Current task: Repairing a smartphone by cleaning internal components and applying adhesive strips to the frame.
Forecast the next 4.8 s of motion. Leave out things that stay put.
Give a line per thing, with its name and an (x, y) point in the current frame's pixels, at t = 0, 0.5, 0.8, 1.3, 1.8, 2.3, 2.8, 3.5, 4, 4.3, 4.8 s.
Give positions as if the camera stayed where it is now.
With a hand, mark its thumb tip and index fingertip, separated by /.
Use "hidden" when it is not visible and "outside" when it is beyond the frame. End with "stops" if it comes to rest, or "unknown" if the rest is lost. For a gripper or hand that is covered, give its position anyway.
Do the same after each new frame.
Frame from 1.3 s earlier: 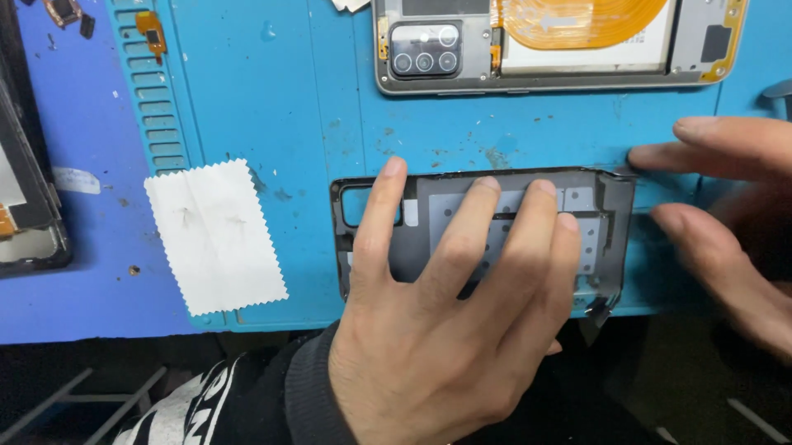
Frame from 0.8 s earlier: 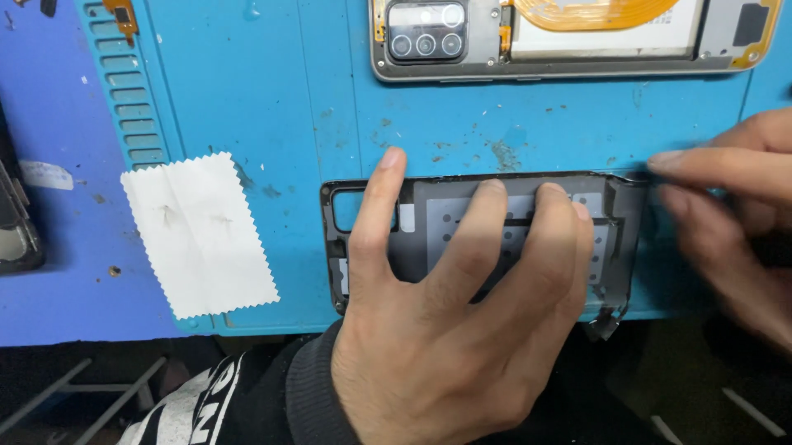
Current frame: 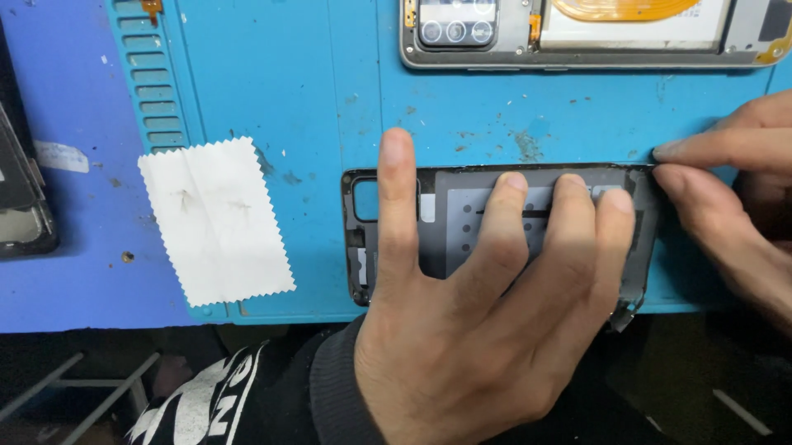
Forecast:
thin black adhesive strip: (643, 163) (656, 167) (661, 165) (669, 166) (664, 171) (629, 165) (635, 168) (654, 169) stops
left hand: (588, 279)/(591, 216) (596, 272)/(604, 213) (584, 262)/(586, 214) (572, 272)/(566, 229) (551, 255)/(577, 198) (612, 267)/(598, 194) (644, 320)/(612, 175) (671, 364)/(591, 164) (659, 360)/(589, 169) (655, 370)/(623, 175) (629, 368)/(605, 191)
right hand: (668, 177)/(665, 158) (685, 208)/(688, 181) (675, 282)/(646, 244) (674, 218)/(653, 175) (662, 222)/(635, 188) (677, 218)/(643, 165) (702, 212)/(652, 167) (709, 238)/(686, 195) (676, 221)/(651, 178) (684, 256)/(640, 187) (690, 266)/(657, 201)

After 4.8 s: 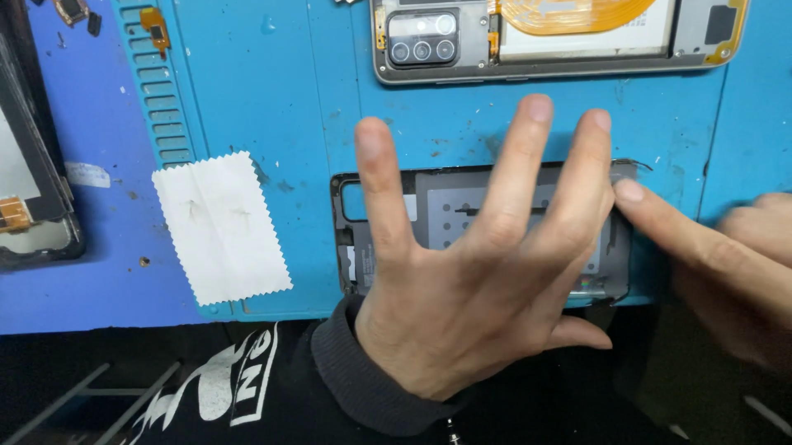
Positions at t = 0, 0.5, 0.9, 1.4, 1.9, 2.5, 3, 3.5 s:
thin black adhesive strip: (635, 163) (636, 161) (625, 161) (628, 160) (630, 159) (633, 167) (658, 164) (627, 159)
left hand: (608, 353)/(572, 182) (593, 359)/(544, 199) (621, 358)/(555, 190) (661, 356)/(603, 167) (636, 345)/(563, 190) (609, 348)/(565, 187) (601, 344)/(561, 187) (605, 355)/(554, 200)
right hand: (679, 256)/(637, 193) (672, 245)/(653, 181) (655, 221)/(625, 178) (673, 223)/(629, 166) (679, 250)/(641, 192) (655, 203)/(667, 176) (679, 193)/(682, 155) (651, 182)/(660, 146)

